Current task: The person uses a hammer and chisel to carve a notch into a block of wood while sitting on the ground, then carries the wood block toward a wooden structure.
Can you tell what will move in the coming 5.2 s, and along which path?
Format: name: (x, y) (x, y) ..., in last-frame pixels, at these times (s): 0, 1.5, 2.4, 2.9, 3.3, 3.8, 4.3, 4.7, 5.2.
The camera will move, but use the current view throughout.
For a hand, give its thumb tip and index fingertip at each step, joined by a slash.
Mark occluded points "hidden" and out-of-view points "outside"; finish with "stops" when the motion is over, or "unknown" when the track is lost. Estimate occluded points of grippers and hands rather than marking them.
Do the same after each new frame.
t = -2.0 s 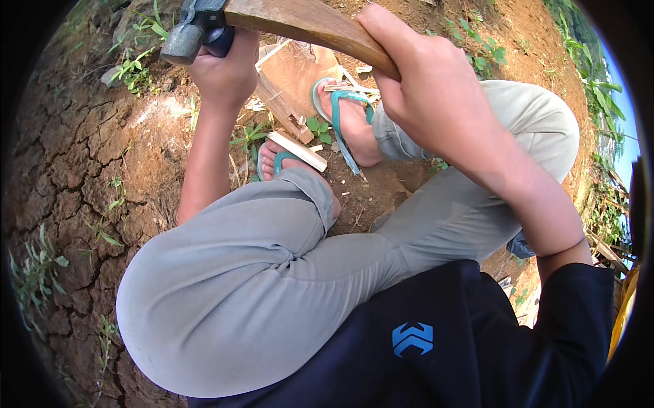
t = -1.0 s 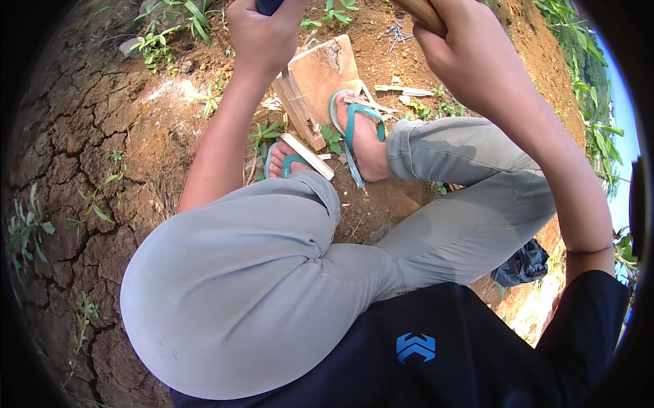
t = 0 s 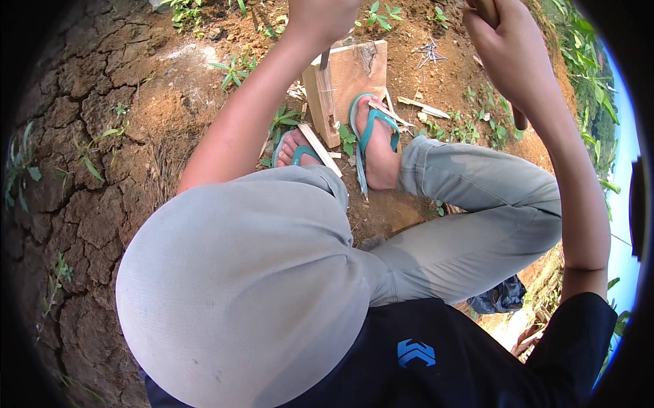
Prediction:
claw hammer with wooden handle: (486, 12) outside outside (466, 3) outside (444, 21) (466, 1) outside outside
chisel with blue handle: (325, 57) (329, 61) (336, 39) (336, 17) (349, 20) (346, 13) (338, 20) (339, 17) (339, 10)
left hand: outside outside/(354, 0) (367, 10)/(357, 30) outside/(363, 10) outside/(377, 14) (390, 1)/(366, 20) outside/(365, 10) outside/(359, 9) outside/(356, 5)
right hand: (477, 22)/(468, 8) (460, 15)/(452, 6) (460, 10)/outside (474, 41)/(470, 28) (487, 38)/(486, 25) (478, 66)/(473, 50) (476, 41)/(469, 22) (464, 28)/(453, 9) (466, 28)/(461, 15)

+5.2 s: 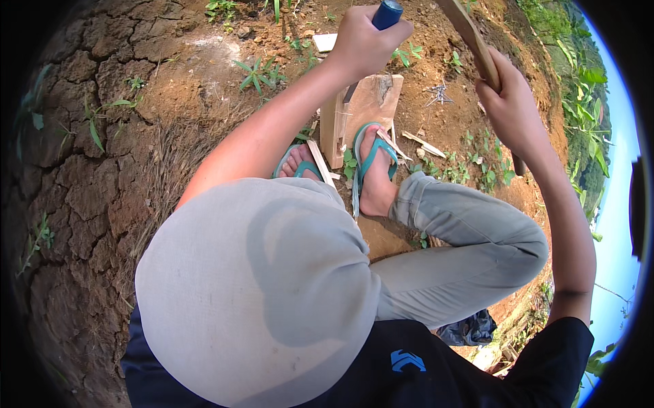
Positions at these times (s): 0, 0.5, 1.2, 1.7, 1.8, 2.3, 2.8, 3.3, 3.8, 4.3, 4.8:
claw hammer with wooden handle: (477, 47) (462, 42) (492, 54) (488, 86) (494, 86) (470, 61) (455, 55) (484, 46) (475, 69) (442, 151) (447, 142)
chisel with blue handle: (372, 43) (365, 69) (381, 62) (381, 66) (379, 65) (371, 54) (372, 52) (363, 50) (370, 64) (330, 64) (356, 81)
left hand: (403, 27)/(388, 41) (398, 46)/(383, 59) (422, 46)/(399, 60) (425, 54)/(404, 63) (421, 51)/(399, 63) (411, 41)/(397, 51) (402, 36)/(391, 50) (396, 26)/(380, 42) (406, 47)/(388, 63) (345, 27)/(336, 52) (391, 48)/(373, 69)
right hand: (480, 81)/(478, 68) (470, 67)/(467, 54) (486, 90)/(487, 78) (490, 132)/(490, 118) (497, 134)/(495, 115) (477, 104)/(477, 89) (475, 89)/(472, 71) (477, 75)/(473, 58) (474, 102)/(475, 92) (425, 170)/(432, 167) (432, 161)/(435, 151)

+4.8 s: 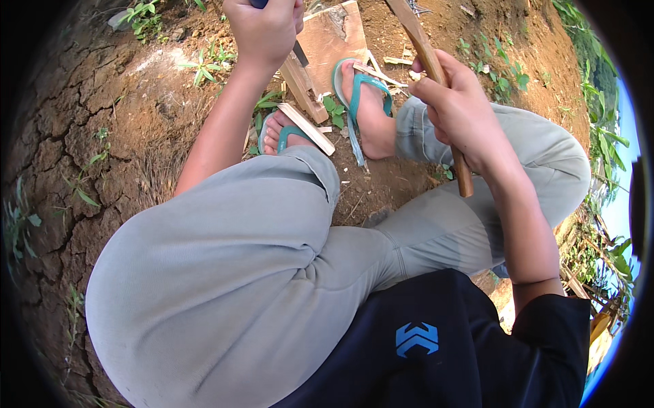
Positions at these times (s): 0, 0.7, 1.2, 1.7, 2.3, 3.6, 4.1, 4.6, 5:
claw hammer with wooden handle: (425, 51) (458, 33) (432, 25) (436, 2) (427, 2) (416, 15) (427, 4) (443, 6) (450, 30)
chisel with blue handle: (278, 26) (314, 13) (309, 11) (305, 8) (310, 21) (316, 29) (315, 28) (309, 46) (295, 23)
left hand: outside/(291, 4) outside/(329, 10) outside/(326, 11) outside/(326, 4) outside/(332, 6) outside/(332, 14) outside/(329, 15) (321, 6)/(321, 24) outside/(311, 18)
right hand: (414, 80)/(415, 67) (468, 83)/(465, 43) (453, 67)/(445, 36) (444, 35)/(434, 8) (435, 33)/(434, 16) (427, 40)/(422, 21) (433, 27)/(421, 4) (443, 30)/(437, 12) (456, 70)/(455, 57)

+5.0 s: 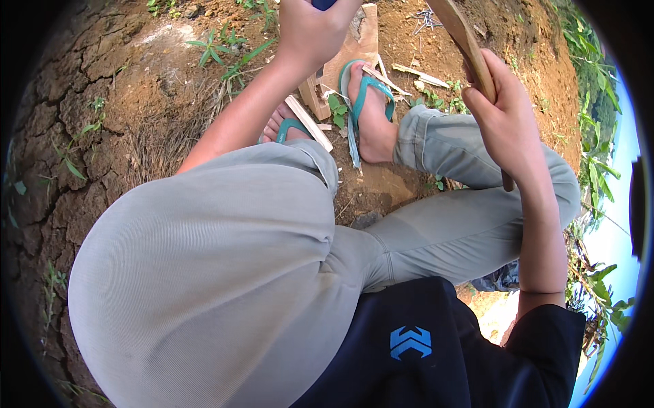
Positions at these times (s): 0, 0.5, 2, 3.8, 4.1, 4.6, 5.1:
claw hammer with wooden handle: (470, 49) (437, 55) (423, 36) (438, 49) (427, 45) (442, 50) (446, 51)
chisel with blue handle: (321, 15) (335, 32) (334, 32) (329, 30) (328, 32) (320, 33) (326, 44)
left hand: outside/(339, 14) (362, 13)/(363, 9) (363, 11)/(352, 23) (357, 7)/(349, 26) (361, 17)/(346, 35) (352, 14)/(338, 33) (351, 26)/(340, 45)
right hand: (470, 87)/(470, 75) (456, 104)/(456, 75) (452, 74)/(448, 48) (459, 85)/(459, 69) (454, 82)/(454, 70) (452, 78)/(449, 66) (452, 78)/(442, 44)

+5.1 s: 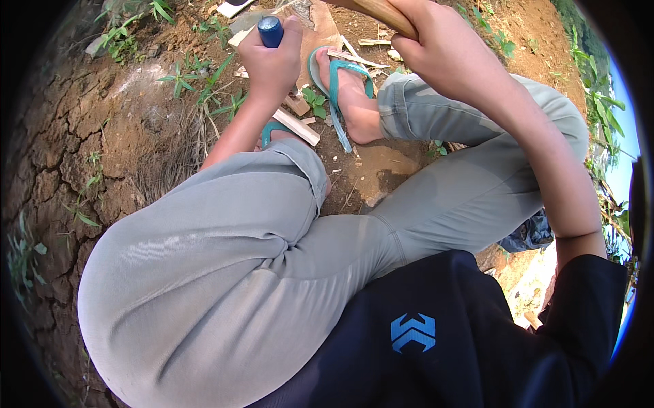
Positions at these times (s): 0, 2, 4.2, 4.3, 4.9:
claw hammer with wooden handle: (386, 12) hidden (337, 97) stops
chisel with blue handle: (274, 47) (91, 180) (78, 126) (94, 98) (179, 79)
left hand: (292, 22)/(288, 43) (82, 168)/(103, 175) (83, 42)/(90, 77) (92, 45)/(97, 75) (187, 40)/(180, 69)
right hand: (402, 37)/(380, 6) (283, 107)/(259, 104) outside (389, 2)/outside (307, 92)/(311, 88)

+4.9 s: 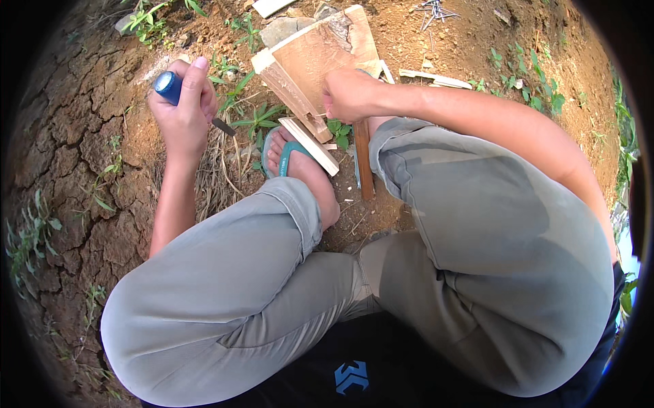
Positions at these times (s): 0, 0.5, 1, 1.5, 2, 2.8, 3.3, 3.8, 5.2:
claw hammer with wooden handle: (363, 153) (363, 153) (363, 153) (363, 153) (363, 153) (363, 153) (363, 153) (363, 132) (494, 119)
chisel with blue handle: (192, 104) (203, 109) (204, 107) (209, 107) (209, 110) (236, 108) (263, 96) (254, 95) (293, 94)
left hand: (202, 60)/(195, 92) (211, 63)/(204, 96) (217, 60)/(208, 96) (224, 61)/(218, 93) (224, 65)/(218, 97) (260, 68)/(250, 96) (276, 49)/(272, 79) (260, 54)/(260, 82) (310, 60)/(306, 80)
right hand: (336, 113)/(341, 109) (346, 72)/(355, 65) (320, 122)/(328, 112) (322, 121)/(333, 116) (335, 116)/(339, 110) (324, 106)/(327, 96) (350, 125)/(372, 120) (352, 113)/(368, 116) (399, 4)/outside

